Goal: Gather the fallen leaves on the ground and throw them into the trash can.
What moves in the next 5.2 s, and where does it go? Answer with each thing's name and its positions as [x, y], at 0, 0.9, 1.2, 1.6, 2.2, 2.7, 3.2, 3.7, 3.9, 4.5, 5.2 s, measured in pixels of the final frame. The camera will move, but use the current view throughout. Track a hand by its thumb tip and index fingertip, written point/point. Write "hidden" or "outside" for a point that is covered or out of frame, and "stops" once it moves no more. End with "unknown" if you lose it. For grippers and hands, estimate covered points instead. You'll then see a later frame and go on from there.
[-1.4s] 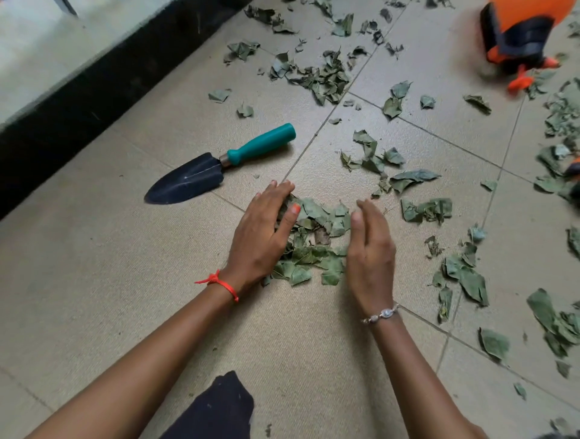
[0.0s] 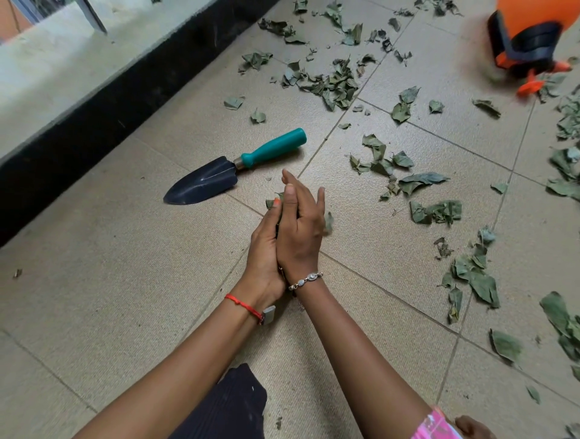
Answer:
bunch of dry green leaves: [283, 213] [246, 219] [243, 221] [285, 227] [345, 232] [330, 218] [320, 212] [313, 194] [316, 195] [341, 208] [348, 206]
left hand: [282, 202]/[298, 201] [231, 175]/[243, 191] [228, 177]/[238, 194] [276, 182]/[283, 200] [346, 185]/[352, 202] [328, 175]/[335, 192] [317, 170]/[325, 183] [311, 154]/[313, 171] [321, 158]/[319, 179] [347, 190]/[344, 200] [359, 198]/[368, 179]
right hand: [290, 186]/[281, 172] [265, 308]/[310, 235] [277, 220]/[311, 179] [359, 217]/[370, 200] [427, 250]/[476, 245] [427, 213]/[444, 194] [465, 171]/[498, 169] [392, 147]/[399, 130] [353, 148]/[352, 129] [395, 158]/[372, 150] [368, 187]/[367, 176]

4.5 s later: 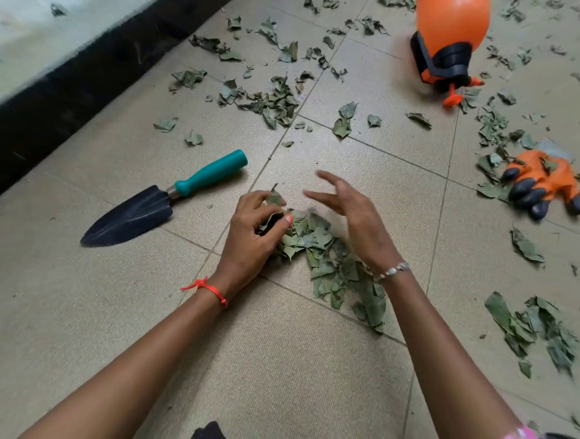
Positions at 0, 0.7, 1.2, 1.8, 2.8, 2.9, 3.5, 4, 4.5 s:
bunch of dry green leaves: [288, 234] [297, 229] [317, 271] [308, 259] [230, 250] [227, 249] [200, 262] [166, 262] [154, 266]
left hand: [291, 215]/[291, 223] [305, 222]/[314, 199] [321, 257]/[326, 239] [319, 247]/[327, 236] [229, 214]/[257, 206] [224, 212]/[259, 210] [176, 209]/[176, 233] [137, 208]/[133, 236] [124, 215]/[118, 244]
right hand: [336, 178]/[315, 170] [313, 209]/[314, 195] [350, 262]/[357, 250] [328, 234]/[330, 221] [228, 205]/[234, 165] [225, 202]/[244, 164] [269, 211]/[266, 193] [208, 324]/[248, 240] [217, 267]/[208, 260]

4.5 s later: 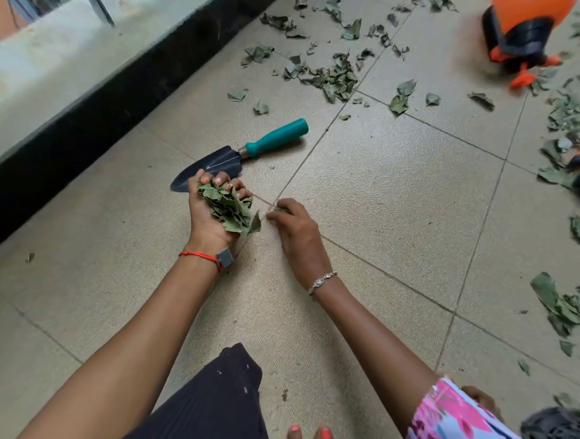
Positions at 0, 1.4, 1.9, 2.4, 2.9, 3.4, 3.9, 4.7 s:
bunch of dry green leaves: [229, 208] [227, 208] [220, 211] [231, 211] [241, 206] [239, 207] [237, 210] [243, 207]
left hand: [208, 165]/[209, 183] [210, 173]/[228, 171] [203, 174]/[217, 176] [211, 176]/[231, 176] [223, 171]/[242, 172] stops
right hand: [276, 218]/[269, 212] [268, 247]/[303, 204] [290, 257]/[274, 231] [297, 257]/[293, 259] [332, 198]/[333, 188] [305, 236]/[308, 227] [332, 238]/[327, 242] [310, 212]/[312, 218]

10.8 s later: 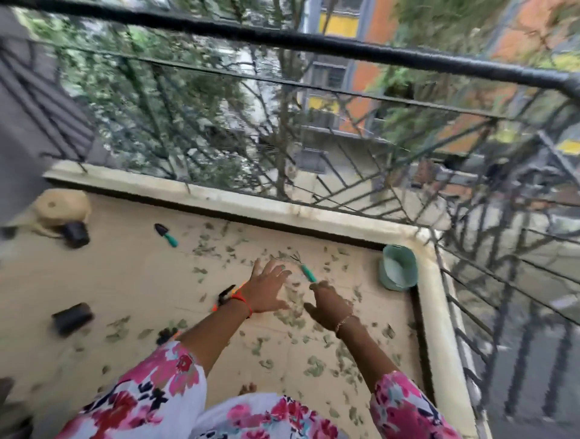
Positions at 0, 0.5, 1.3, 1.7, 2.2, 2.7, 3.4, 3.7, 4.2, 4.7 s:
left hand: [288, 300]/[290, 266] [154, 287]/[140, 260] [99, 158]/[85, 139] [115, 135]/[117, 118] [116, 142]/[134, 132] [141, 197]/[154, 191] [179, 235]/[197, 222] [187, 235]/[204, 222] [202, 234]/[217, 223] [202, 228]/[212, 218]
right hand: [304, 301]/[310, 285] [183, 264]/[186, 246] [128, 155]/[136, 146] [136, 133]/[150, 128] [133, 147]/[150, 145] [151, 209]/[162, 208] [183, 231]/[195, 227] [190, 231]/[198, 226] [207, 229]/[213, 228] [213, 220]/[223, 221]

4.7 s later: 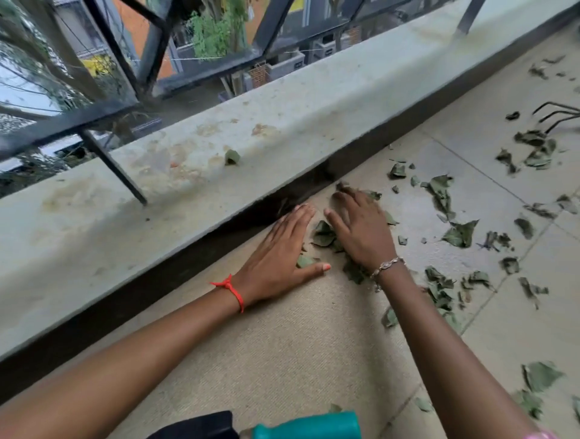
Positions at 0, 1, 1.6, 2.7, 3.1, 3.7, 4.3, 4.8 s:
pile of dry green leaves: [399, 276] [376, 284] [408, 311] [412, 312] [389, 286] [381, 279] [389, 276] [395, 282]
single curled green leaf: [232, 158] [232, 158] [232, 158] [232, 158] [232, 158] [245, 157] hidden hidden
left hand: [332, 263]/[316, 203] [364, 245]/[357, 216] [425, 276]/[417, 254] [408, 272]/[409, 250] [384, 266]/[383, 235] [285, 181]/[251, 145] [347, 272]/[361, 268] [425, 291]/[401, 232]
right hand: [325, 207]/[333, 193] [452, 264]/[441, 245] [515, 349]/[534, 339] [388, 410]/[446, 328] [340, 296]/[376, 243] [327, 287]/[362, 242] [347, 279]/[365, 259] [424, 256]/[423, 240]

